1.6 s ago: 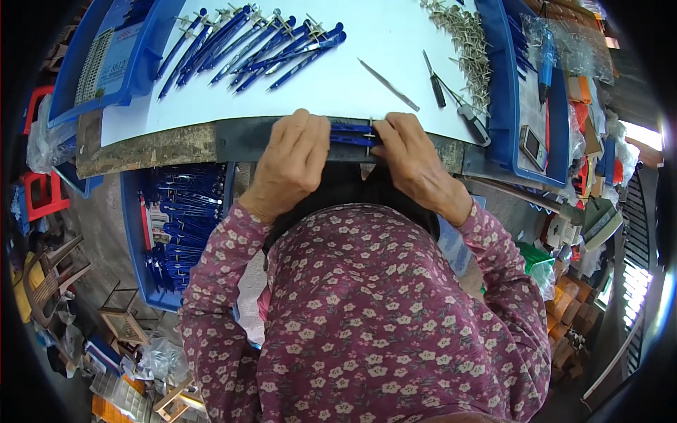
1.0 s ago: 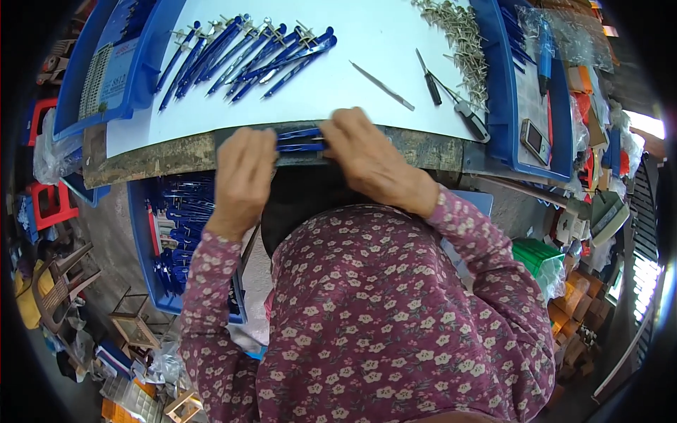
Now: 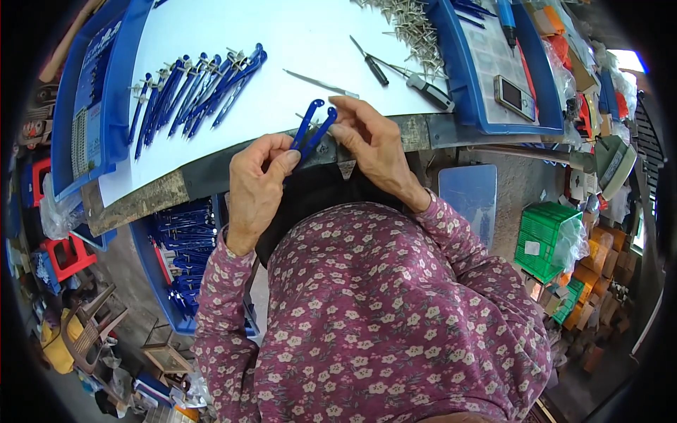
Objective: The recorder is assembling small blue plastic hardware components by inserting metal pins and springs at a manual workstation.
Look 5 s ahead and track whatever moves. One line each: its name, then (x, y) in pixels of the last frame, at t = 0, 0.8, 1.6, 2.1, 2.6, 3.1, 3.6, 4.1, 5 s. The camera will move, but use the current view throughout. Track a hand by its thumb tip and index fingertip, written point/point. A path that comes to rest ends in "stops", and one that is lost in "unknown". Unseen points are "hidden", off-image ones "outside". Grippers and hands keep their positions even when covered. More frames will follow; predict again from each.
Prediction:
blue two-legged compass assembly: (309, 133) (322, 104) (328, 108) (283, 145) (260, 156) (255, 157) (254, 155) (253, 157) (204, 182)
left hand: (295, 153)/(293, 148) (286, 122)/(285, 114) (313, 120)/(309, 118) (270, 145)/(269, 147) (243, 160)/(240, 160) (235, 186)/(236, 166) (240, 175)/(234, 164) (228, 183)/(227, 170) (185, 202)/(183, 189)
right hand: (332, 133)/(331, 110) (363, 166)/(361, 160) (325, 142)/(317, 134) (298, 155)/(295, 152) (294, 152)/(273, 128) (289, 156)/(270, 133) (287, 158)/(269, 134) (289, 159)/(267, 135) (236, 187)/(220, 171)

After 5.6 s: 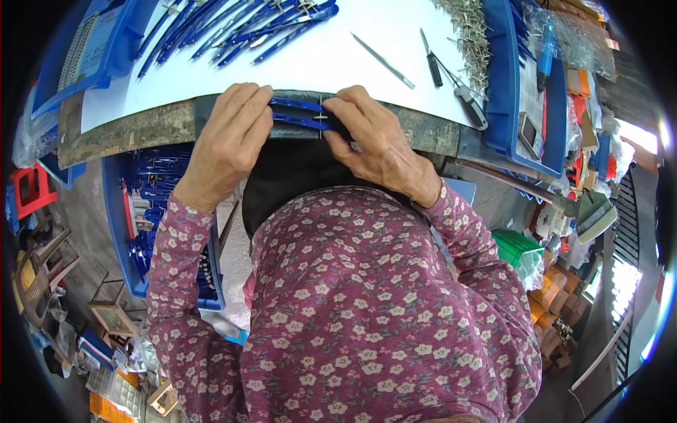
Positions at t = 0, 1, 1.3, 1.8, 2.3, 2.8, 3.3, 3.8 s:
blue two-legged compass assembly: (298, 113) (257, 115) (199, 130) (289, 115) (262, 119) (233, 122) (211, 126) (227, 141)
left hand: (260, 125)/(264, 107) (216, 136)/(221, 117) (166, 153)/(171, 134) (246, 131)/(253, 114) (221, 138)/(230, 123) (198, 139)/(204, 126) (183, 143)/(184, 125) (225, 164)/(223, 158)
right hand: (332, 134)/(327, 103) (291, 128)/(285, 105) (229, 133)/(226, 118) (324, 130)/(318, 103) (297, 129)/(288, 104) (268, 129)/(260, 110) (244, 131)/(233, 114) (252, 117)/(229, 99)

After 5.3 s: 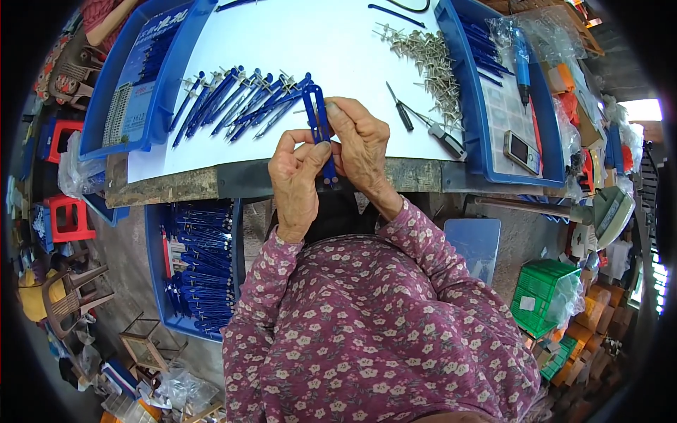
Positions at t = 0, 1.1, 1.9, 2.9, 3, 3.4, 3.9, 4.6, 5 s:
blue two-legged compass assembly: (320, 132) (340, 125) (268, 211) (233, 38) (240, 34) (251, 15) (247, 6) (241, 7) (241, 7)
left hand: (325, 145)/(320, 138) (344, 137)/(342, 127) (269, 232)/(268, 220) (216, 53)/(224, 43) (222, 42)/(231, 34) (234, 12)/(243, 10) (228, 7)/(234, 4) (254, 96)/(261, 86) (291, 101)/(293, 89)
right hand: (330, 108)/(323, 102) (355, 100)/(344, 100) (315, 167)/(302, 161) (322, 225)/(313, 215) (322, 226)/(313, 215) (340, 222)/(331, 213) (340, 217)/(327, 211) (375, 386)/outside outside

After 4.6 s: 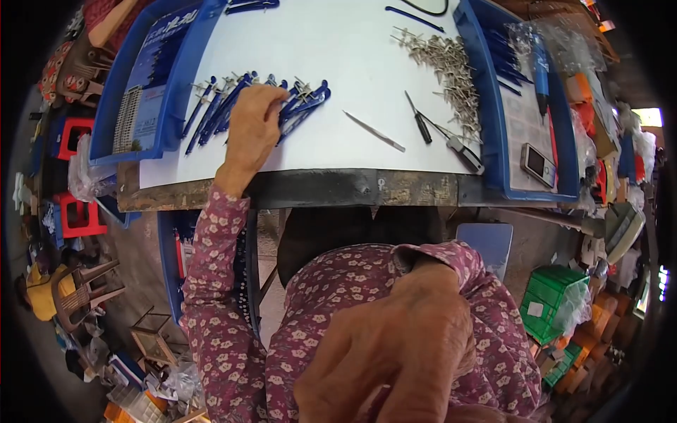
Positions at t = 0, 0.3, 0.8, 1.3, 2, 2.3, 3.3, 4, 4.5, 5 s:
blue compass leg with metal screw: hidden hidden hidden (306, 96) (339, 164) (352, 163) (351, 165) (354, 177) stops
plain blue compass leg: hidden hidden hidden hidden hidden hidden (527, 94) (493, 83) (474, 108) (425, 169)
left hand: (270, 105)/(278, 95) (308, 109)/(310, 97) (314, 115)/(314, 102) (300, 105)/(304, 91) (343, 141)/(354, 129) (361, 148)/(366, 132) (356, 150)/(359, 136) (354, 149)/(357, 145) (352, 144)/(356, 148) (362, 148)/(374, 143)
right hand: outside outside outside (433, 110)/(431, 106) (443, 92)/(445, 89) (437, 100)/(438, 96) (484, 134)/(484, 124) (495, 88)/(495, 85) (520, 81)/(526, 81) (422, 163)/(422, 166)

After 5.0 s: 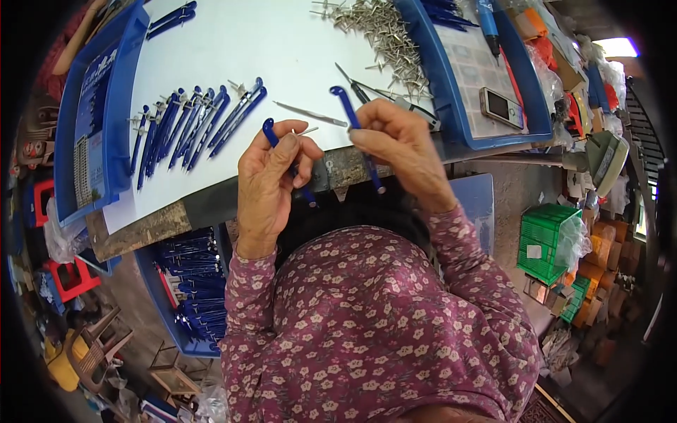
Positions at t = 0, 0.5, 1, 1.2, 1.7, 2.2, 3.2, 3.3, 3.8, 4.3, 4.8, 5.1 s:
blue compass leg with metal screw: (290, 164) (298, 174) (300, 173) (298, 173) (298, 176) (295, 181) (300, 182) (299, 178) (288, 174) (292, 168) (300, 152) (309, 149)
plain blue compass leg: (359, 137) (336, 160) (338, 156) (336, 157) (332, 161) (330, 163) (322, 142) (319, 140) (315, 139) (315, 129) (344, 119) (360, 118)
left hand: (289, 134)/(304, 124) (301, 146)/(310, 140) (301, 146)/(314, 135) (297, 146)/(312, 133) (294, 147)/(310, 135) (290, 149)/(306, 138) (287, 150)/(310, 142) (289, 150)/(309, 140) (302, 147)/(307, 139) (306, 136)/(302, 142) (330, 126)/(324, 134) (344, 125)/(335, 134)
right hand: (356, 131)/(360, 134) (339, 137)/(328, 144) (339, 137)/(311, 133) (338, 137)/(310, 131) (330, 141)/(310, 135) (328, 149)/(313, 139) (330, 149)/(317, 136) (329, 146)/(317, 134) (326, 145)/(316, 133) (333, 137)/(317, 119) (351, 131)/(344, 115) (355, 129)/(346, 114)

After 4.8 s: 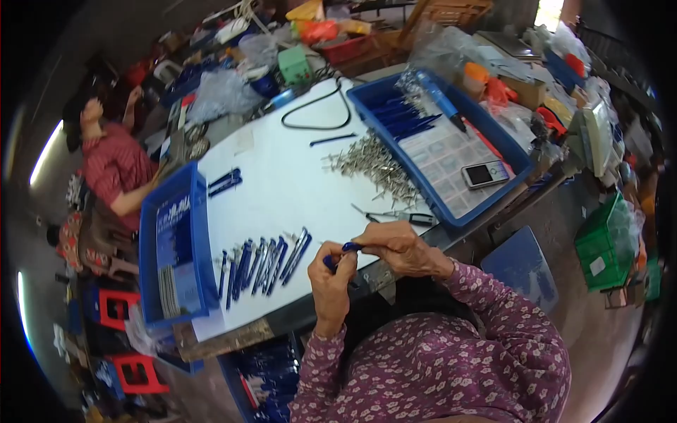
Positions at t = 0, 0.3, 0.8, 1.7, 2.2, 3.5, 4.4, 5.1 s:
plain blue compass leg: (354, 247) (360, 244) (356, 245) (360, 248) (366, 256) (375, 273) (389, 268) (376, 230)
right hand: (366, 252)/(357, 243) (368, 250)/(358, 243) (362, 251)/(353, 243) (366, 253)/(357, 246) (377, 256)/(356, 245) (374, 257)/(358, 240) (379, 262)/(359, 244) (369, 254)/(362, 257)

